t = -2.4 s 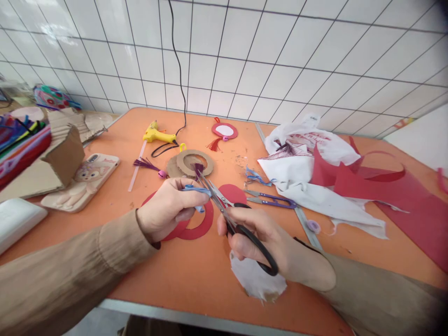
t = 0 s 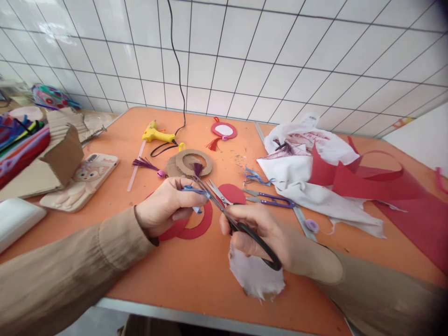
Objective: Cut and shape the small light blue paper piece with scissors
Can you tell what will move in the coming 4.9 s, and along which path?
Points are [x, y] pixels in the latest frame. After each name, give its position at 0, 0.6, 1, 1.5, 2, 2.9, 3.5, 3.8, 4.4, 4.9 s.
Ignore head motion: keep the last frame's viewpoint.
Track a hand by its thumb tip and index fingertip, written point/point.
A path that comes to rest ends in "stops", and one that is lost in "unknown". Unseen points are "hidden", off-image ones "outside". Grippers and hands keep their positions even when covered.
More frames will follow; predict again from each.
small light blue paper piece: [197, 192] [195, 191] [195, 191] [195, 192] [196, 194] [200, 196] [199, 203] [200, 206] [207, 200] [206, 194]
large black-handled scissors: [231, 219] [231, 219] [230, 221] [229, 222] [229, 222] [235, 187] [228, 194] [226, 195] [232, 188] [236, 182]
left hand: [212, 201]/[203, 201] [211, 201]/[202, 202] [208, 202]/[199, 202] [211, 208]/[202, 206] [209, 208]/[203, 207] [213, 207]/[205, 205] [214, 217]/[213, 217] [215, 217]/[214, 221] [218, 197]/[215, 201] [228, 213]/[215, 212]
right hand: [221, 243]/[232, 240] [224, 242]/[235, 240] [218, 247]/[230, 240] [215, 250]/[228, 239] [214, 249]/[230, 240] [219, 215]/[216, 185] [219, 212]/[207, 184] [221, 212]/[208, 180] [222, 210]/[213, 179] [228, 205]/[217, 176]

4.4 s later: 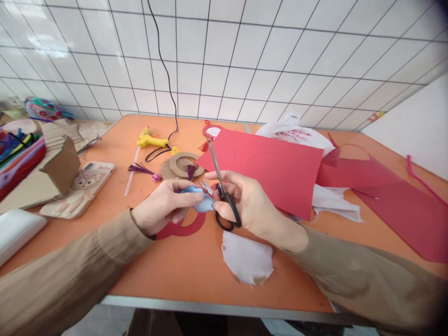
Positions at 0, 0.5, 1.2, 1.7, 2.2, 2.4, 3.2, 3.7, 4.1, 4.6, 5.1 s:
small light blue paper piece: [199, 199] [198, 193] [195, 191] [183, 180] [167, 167] [162, 164] [179, 178] stops
large black-handled scissors: [221, 187] [224, 181] [222, 181] [232, 180] [217, 208] [217, 207] [215, 206] stops
left hand: [208, 195]/[207, 199] [216, 209]/[207, 209] [214, 206]/[194, 214] [204, 192]/[193, 196] [187, 173]/[175, 182] [184, 169]/[171, 177] [199, 186]/[190, 186] [198, 186]/[190, 187] stops
right hand: [213, 207]/[204, 180] [217, 202]/[207, 177] [211, 203]/[204, 183] [219, 198]/[213, 187] [207, 238]/[211, 225] [207, 235]/[209, 222] [199, 224]/[203, 216] [200, 222]/[201, 213] [197, 224]/[201, 215] [199, 222]/[202, 217] [200, 222]/[206, 218]

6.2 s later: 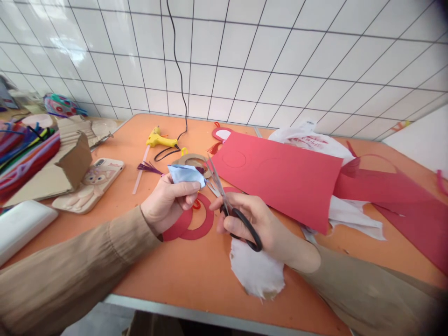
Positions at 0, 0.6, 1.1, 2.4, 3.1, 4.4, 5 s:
small light blue paper piece: [186, 175] [202, 191] [205, 193] [212, 190] [213, 190] [204, 202] [202, 206]
large black-handled scissors: [225, 203] [238, 192] [233, 192] [238, 187] [237, 188] [228, 198] [226, 200]
left hand: [207, 185]/[193, 192] [224, 205]/[210, 207] [221, 206]/[212, 204] [221, 202]/[214, 210] [215, 202]/[198, 200] [219, 224]/[213, 218] [219, 224]/[206, 229]
right hand: [213, 224]/[215, 213] [218, 205]/[216, 176] [220, 207]/[214, 184] [224, 202]/[220, 185] [225, 204]/[220, 186] [221, 218]/[212, 198] [219, 220]/[211, 200]

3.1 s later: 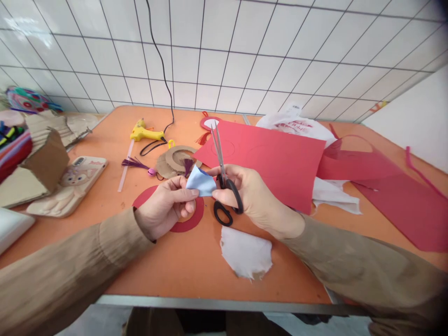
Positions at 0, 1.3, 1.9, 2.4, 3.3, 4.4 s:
small light blue paper piece: [200, 182] [191, 194] [190, 199] [192, 194] [167, 171] [169, 172]
large black-handled scissors: [224, 177] [216, 189] [214, 190] [219, 184] [220, 197] [218, 198]
left hand: [203, 193]/[185, 193] [207, 215]/[201, 210] [208, 215]/[195, 221] [210, 212]/[193, 217] [193, 177]/[186, 189] [194, 182]/[195, 170]
right hand: [213, 195]/[208, 177] [209, 209]/[199, 190] [208, 211]/[199, 192] [207, 209]/[200, 188] [215, 232]/[197, 205] [219, 220]/[233, 213]

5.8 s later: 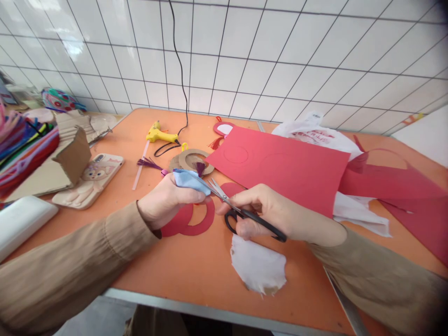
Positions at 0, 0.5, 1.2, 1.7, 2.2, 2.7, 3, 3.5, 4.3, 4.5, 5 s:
small light blue paper piece: [190, 181] [191, 181] [190, 183] [192, 186] [194, 188] [192, 183] [190, 181] [188, 181] [210, 177] [218, 176] [220, 169]
large black-handled scissors: [234, 207] [235, 207] [235, 209] [237, 212] [238, 213] [234, 211] [229, 207] [229, 206] [277, 164] [285, 163] [280, 157]
left hand: [209, 199]/[210, 195] [209, 200]/[210, 195] [210, 203]/[212, 196] [209, 207]/[213, 202] [208, 209]/[210, 206] [212, 198]/[211, 196] [211, 193]/[210, 191] [211, 190]/[210, 183] [239, 179]/[235, 184] [248, 180]/[243, 178] [251, 184]/[241, 177]
right hand: [228, 238]/[217, 219] [229, 240]/[221, 222] [232, 238]/[223, 223] [232, 240]/[224, 227] [235, 240]/[227, 228] [229, 239]/[216, 219] [227, 231]/[213, 218] [222, 226]/[214, 216] [238, 186]/[244, 144] [247, 179]/[253, 139] [251, 178]/[244, 148]

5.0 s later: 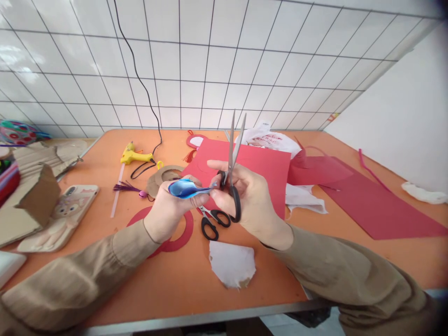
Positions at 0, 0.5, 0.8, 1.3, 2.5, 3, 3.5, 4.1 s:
small light blue paper piece: [188, 189] [191, 186] [194, 184] [194, 185] [197, 188] [196, 188] [194, 190] [193, 192]
large black-handled scissors: [230, 174] [226, 171] [228, 169] [227, 168] [225, 171] [224, 174] [225, 173] [221, 177]
left hand: [213, 198]/[206, 193] [209, 189]/[206, 192] [204, 182]/[199, 187] [206, 184]/[197, 195] [203, 183]/[192, 186] [205, 194]/[198, 175] [193, 197]/[190, 186] [185, 192]/[186, 187]

